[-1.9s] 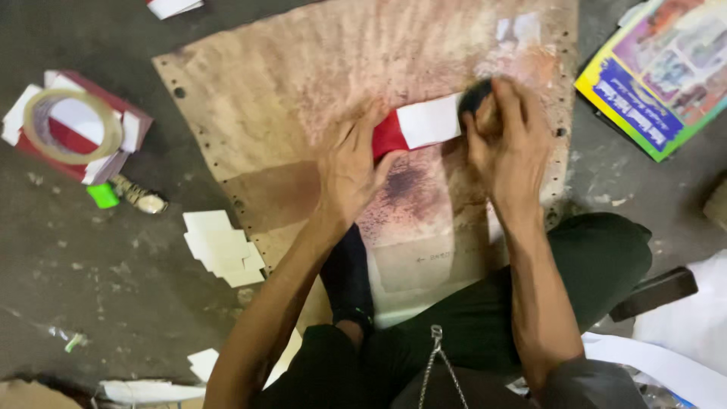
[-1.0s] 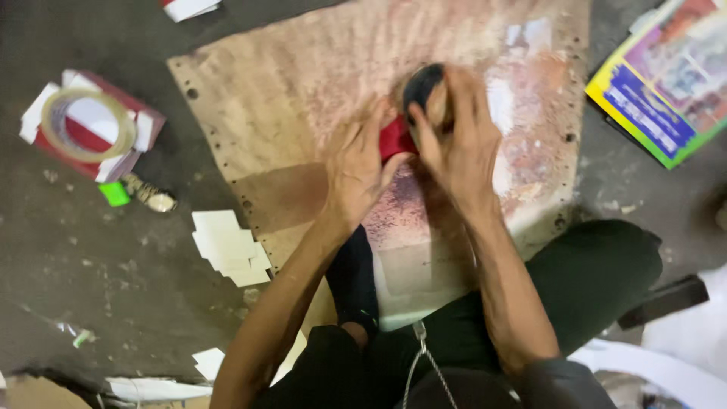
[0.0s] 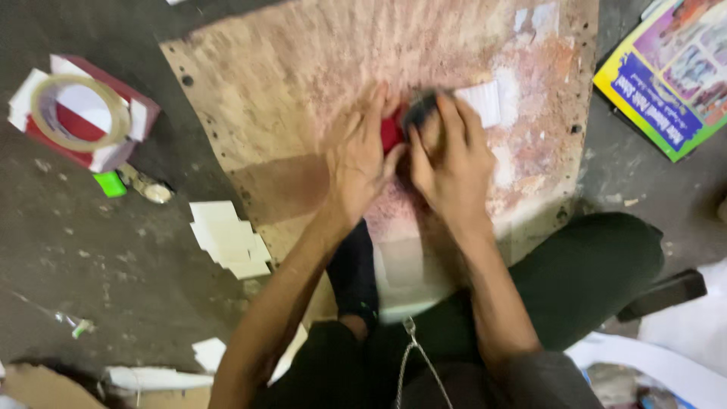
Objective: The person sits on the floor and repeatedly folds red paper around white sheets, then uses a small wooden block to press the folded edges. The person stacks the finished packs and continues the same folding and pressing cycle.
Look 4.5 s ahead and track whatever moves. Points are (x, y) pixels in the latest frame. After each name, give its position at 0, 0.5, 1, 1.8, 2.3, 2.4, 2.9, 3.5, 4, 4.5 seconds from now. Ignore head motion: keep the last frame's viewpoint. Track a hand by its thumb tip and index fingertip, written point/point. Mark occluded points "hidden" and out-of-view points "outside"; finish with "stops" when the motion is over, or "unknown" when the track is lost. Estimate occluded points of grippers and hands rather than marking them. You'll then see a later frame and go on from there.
wooden brush with black bristles: (426, 116) (508, 130) (492, 121) (651, 73) (640, 80) stops
stack of red and white papers: (437, 118) (436, 121) (426, 129) (431, 116) (429, 133) (433, 126) (442, 117) (407, 188) (412, 195) (366, 216)
stack of red and white papers: hidden hidden hidden hidden (296, 106) (298, 92) (292, 108) stops
left hand: (405, 149)/(380, 88) (412, 154)/(384, 94) (414, 143)/(387, 83) (402, 136)/(402, 118) (312, 106)/(281, 61) (335, 117)/(306, 70) (414, 126)/(422, 94) (415, 203)/(409, 172) (372, 213)/(385, 187) (338, 226)/(356, 202)
right hand: (423, 137)/(453, 100) (486, 140)/(511, 112) (496, 109)/(536, 82) (607, 105)/(663, 75) (410, 166)/(478, 87) (416, 164)/(474, 89) (504, 175)/(535, 143) (424, 197)/(431, 183) (392, 208)/(402, 210) (440, 204)/(448, 192)

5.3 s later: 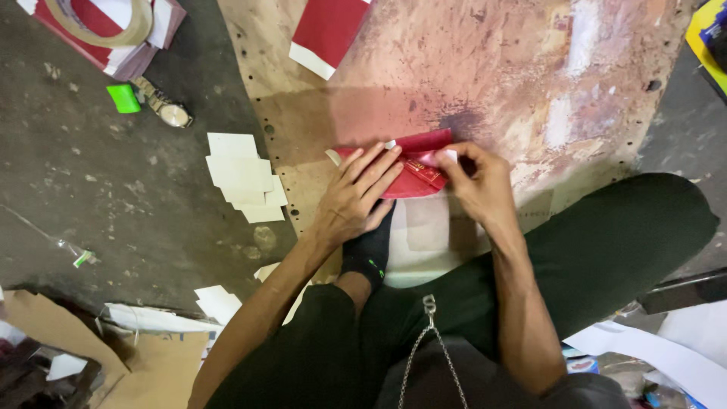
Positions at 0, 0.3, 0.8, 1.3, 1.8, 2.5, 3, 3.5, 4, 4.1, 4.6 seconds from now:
left hand: (388, 203)/(398, 165) (391, 203)/(398, 165) (395, 201)/(399, 161) (401, 203)/(399, 161) (407, 209)/(402, 163) (409, 208)/(402, 163) (408, 207)/(401, 162) (409, 204)/(399, 159) stops
right hand: (437, 160)/(440, 149) (437, 153)/(452, 135) (435, 151)/(450, 130) (438, 152)/(451, 132) (434, 154)/(448, 134) (434, 151)/(448, 136) (434, 152)/(446, 136) (427, 149)/(440, 132) (430, 149)/(444, 131) (432, 146)/(446, 128) (427, 145)/(440, 127)

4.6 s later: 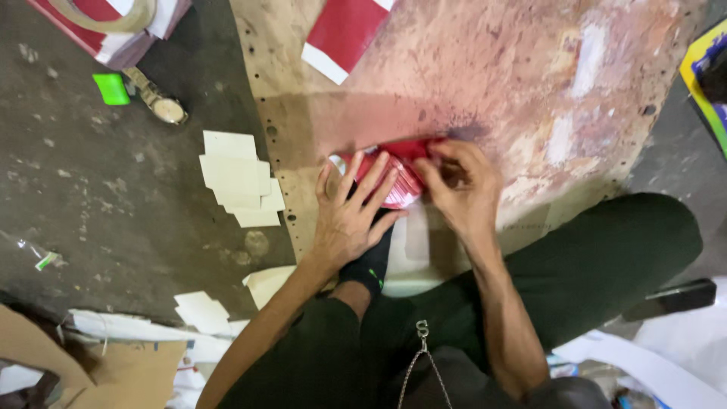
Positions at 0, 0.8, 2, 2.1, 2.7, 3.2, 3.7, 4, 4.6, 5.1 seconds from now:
stack of red and white papers: (395, 172) (397, 162) (394, 175) (397, 162) (392, 175) (393, 161) (391, 157) (391, 170) (394, 160) (393, 157)
left hand: (402, 208)/(394, 164) (400, 211)/(387, 166) (399, 215)/(384, 170) (399, 215)/(383, 171) (395, 214)/(382, 171) (395, 213)/(381, 171) (393, 213)/(379, 170) (392, 209)/(377, 169) (385, 206)/(378, 166) (385, 206)/(372, 165)
right hand: (425, 153)/(438, 136) (420, 157)/(435, 141) (420, 157)/(429, 142) (419, 159)/(430, 142) (410, 165)/(424, 148) (411, 163)/(426, 146) (408, 161)/(420, 145) (411, 159)/(422, 144) (398, 171)/(417, 151) (403, 162)/(417, 142)

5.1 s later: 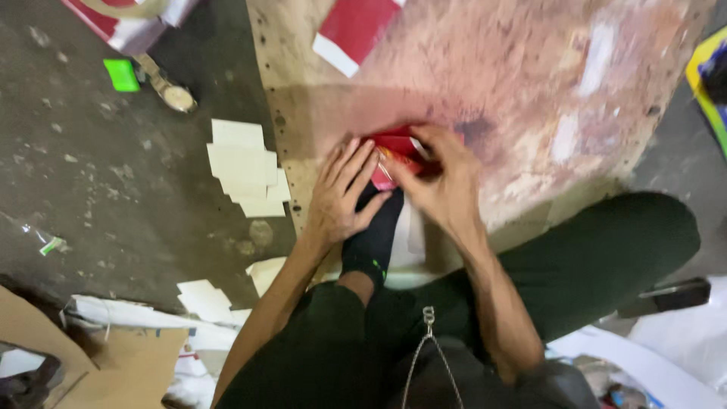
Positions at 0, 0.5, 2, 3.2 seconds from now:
right hand: (406, 160)/(420, 140) (404, 160)/(415, 142) (401, 148)/(412, 129) (392, 156)/(406, 131)

